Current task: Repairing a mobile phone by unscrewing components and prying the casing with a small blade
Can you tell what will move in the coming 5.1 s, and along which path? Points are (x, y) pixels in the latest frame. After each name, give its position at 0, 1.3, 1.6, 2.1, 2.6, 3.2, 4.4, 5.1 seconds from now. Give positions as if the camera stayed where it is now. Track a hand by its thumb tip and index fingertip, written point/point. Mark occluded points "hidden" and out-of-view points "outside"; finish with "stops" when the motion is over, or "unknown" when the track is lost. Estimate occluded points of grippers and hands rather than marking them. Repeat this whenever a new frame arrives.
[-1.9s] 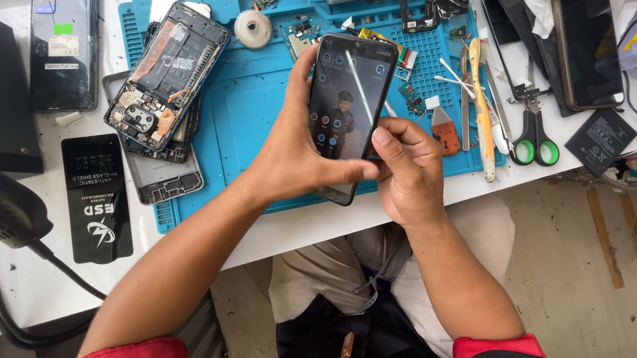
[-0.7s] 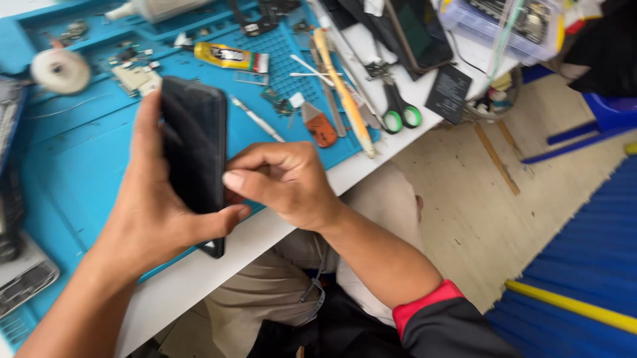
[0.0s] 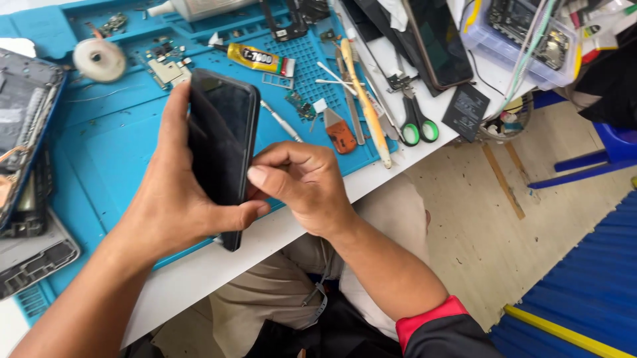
black smartphone with lettered back: (223, 149) (232, 132) (237, 134) (240, 137) (245, 136) (245, 134) (244, 136) (235, 126)
left hand: (264, 206)/(188, 80) (265, 195)/(158, 76) (263, 206)/(169, 78) (258, 212)/(175, 79) (259, 210)/(175, 78) (262, 209)/(175, 77) (260, 213)/(177, 80) (257, 193)/(162, 74)
right hand: (254, 172)/(258, 180) (265, 169)/(260, 164) (265, 176)/(265, 174) (264, 181)/(269, 181) (269, 184)/(270, 179) (271, 183)/(270, 174) (268, 183)/(269, 178) (264, 174)/(261, 170)

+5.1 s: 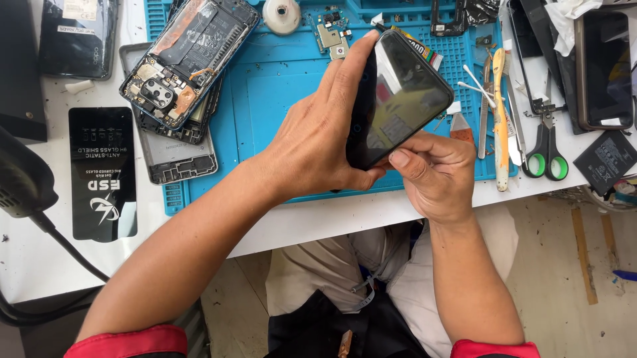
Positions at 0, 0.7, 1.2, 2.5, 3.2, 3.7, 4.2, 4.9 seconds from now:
black smartphone with lettered back: (393, 102) (396, 104) (389, 106) (394, 99) (392, 121) (394, 110) (391, 93) (369, 85)
left hand: (384, 170)/(365, 36) (383, 172)/(366, 40) (390, 177)/(360, 38) (385, 175)/(355, 35) (386, 192)/(376, 56) (388, 181)/(365, 44) (379, 149)/(353, 32) (372, 151)/(343, 18)
right hand: (396, 155)/(391, 151) (398, 155)/(394, 147) (400, 149)/(402, 153) (400, 143)/(400, 156) (399, 162)/(399, 163) (401, 155)/(402, 158) (390, 143)/(382, 131) (405, 147)/(395, 125)

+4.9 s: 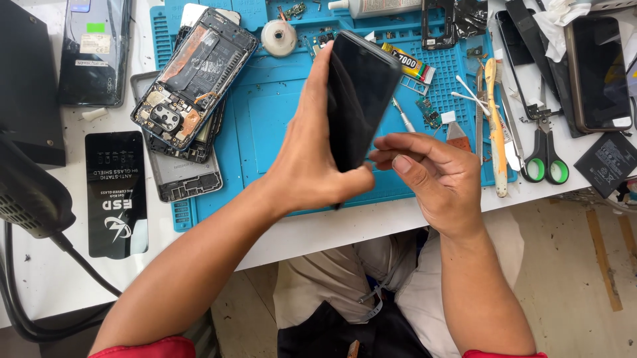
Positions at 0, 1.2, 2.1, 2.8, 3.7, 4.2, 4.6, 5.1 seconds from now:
black smartphone with lettered back: (358, 104) (333, 138) (306, 95) (330, 106) (356, 140) (398, 253) (398, 246) (394, 239)
silver screwdriver with red cap: (406, 120) (406, 120) (406, 120) (406, 120) (400, 115) (336, 101) (271, 77) (261, 77)
left hand: (365, 165)/(330, 45) (360, 126)/(352, 115) (332, 95)/(321, 78) (350, 108)/(343, 98) (368, 165)/(353, 148) (367, 268)/(385, 223) (365, 260)/(381, 216) (362, 250)/(379, 208)
right hand: (397, 161)/(387, 140) (357, 207)/(360, 178) (456, 144)/(452, 132) (460, 152)/(459, 136) (401, 128)/(409, 112) (358, 110)/(357, 111) (290, 79)/(286, 83) (273, 79)/(281, 79)

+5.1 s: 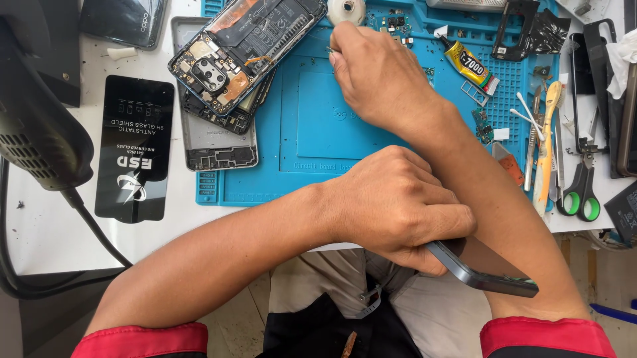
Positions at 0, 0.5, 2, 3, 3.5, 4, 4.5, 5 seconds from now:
black smartphone with lettered back: (480, 266) (479, 266) (482, 255) (470, 223) (441, 139) (419, 113) (420, 114) (424, 118)
silver screwdriver with red cap: (332, 51) (422, 75) (421, 111) hidden hidden (499, 49) stops
small pry blade with orange handle: (508, 164) (508, 164) (508, 164) (508, 164) (508, 164) (512, 162) (551, 151) (548, 125)
left hand: (448, 275)/(454, 226) (449, 275)/(456, 228) (455, 272)/(451, 221) (468, 222)/(465, 208) (457, 167)/(439, 138) (444, 121)/(423, 106) (448, 113)/(427, 95) (450, 121)/(432, 92)
right hand: (335, 55)/(343, 56) (322, 60)/(331, 54) (349, 51)/(344, 57) unknown

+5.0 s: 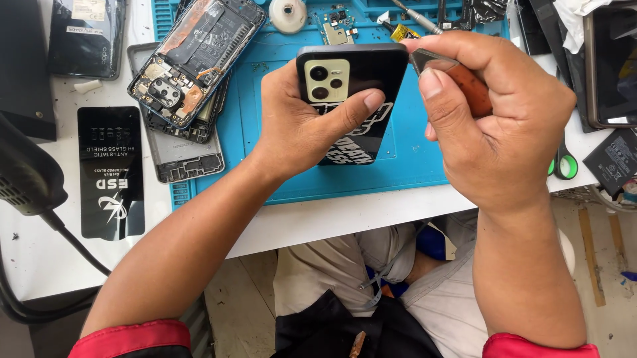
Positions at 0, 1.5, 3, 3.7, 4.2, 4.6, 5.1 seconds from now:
black smartphone with lettered back: (353, 97) (356, 95) (358, 103) (354, 105) (355, 105) (358, 109) (360, 110)
small pry blade with orange handle: (458, 83) (431, 63) (530, 77) (481, 85) (471, 82) (464, 88) (523, 82)
left hand: (374, 96)/(358, 72) (379, 99)/(348, 79) (382, 108)/(349, 85) (381, 110)/(343, 98) (382, 111)/(341, 101) (385, 120)/(344, 104) (387, 124)/(345, 107)
right hand: (431, 65)/(420, 44) (426, 62)/(416, 44) (440, 65)/(446, 63) (435, 55)/(431, 71) (428, 55)/(425, 76) (429, 66)/(426, 78) (432, 78)/(439, 76)

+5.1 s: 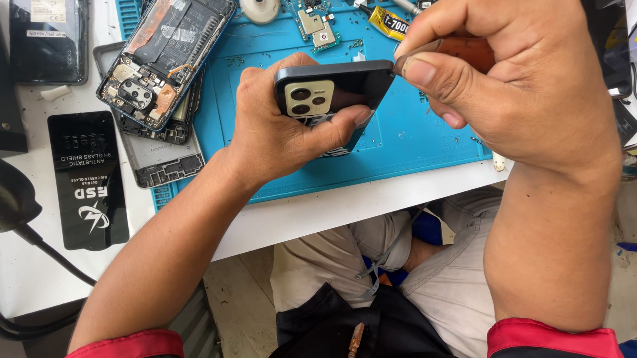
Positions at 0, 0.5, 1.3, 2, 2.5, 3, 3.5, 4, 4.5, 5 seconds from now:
black smartphone with lettered back: (334, 99) (337, 95) (332, 93) (330, 90) (327, 91) (322, 91) (320, 87) (320, 91) (317, 92) (317, 96)
small pry blade with orange handle: (456, 54) (469, 57) (439, 73) (431, 73) (440, 69) (422, 75) (417, 71) (418, 73) (415, 60) (424, 65)
left hand: (363, 112)/(319, 97) (362, 107)/(316, 95) (357, 95)/(322, 80) (357, 97)/(322, 84) (355, 96)/(321, 86) (336, 73)/(324, 28) (341, 73)/(328, 25) (343, 80)/(333, 40) (342, 79)/(330, 37) (345, 85)/(336, 45)
right hand: (400, 60)/(408, 58) (430, 50)/(454, 36) (414, 51)/(431, 48) (402, 43)/(413, 58) (402, 49)/(411, 49) (398, 59)/(404, 46) (396, 56)/(404, 40) (395, 51)/(398, 48) (387, 41)/(387, 38) (386, 52)/(394, 46)

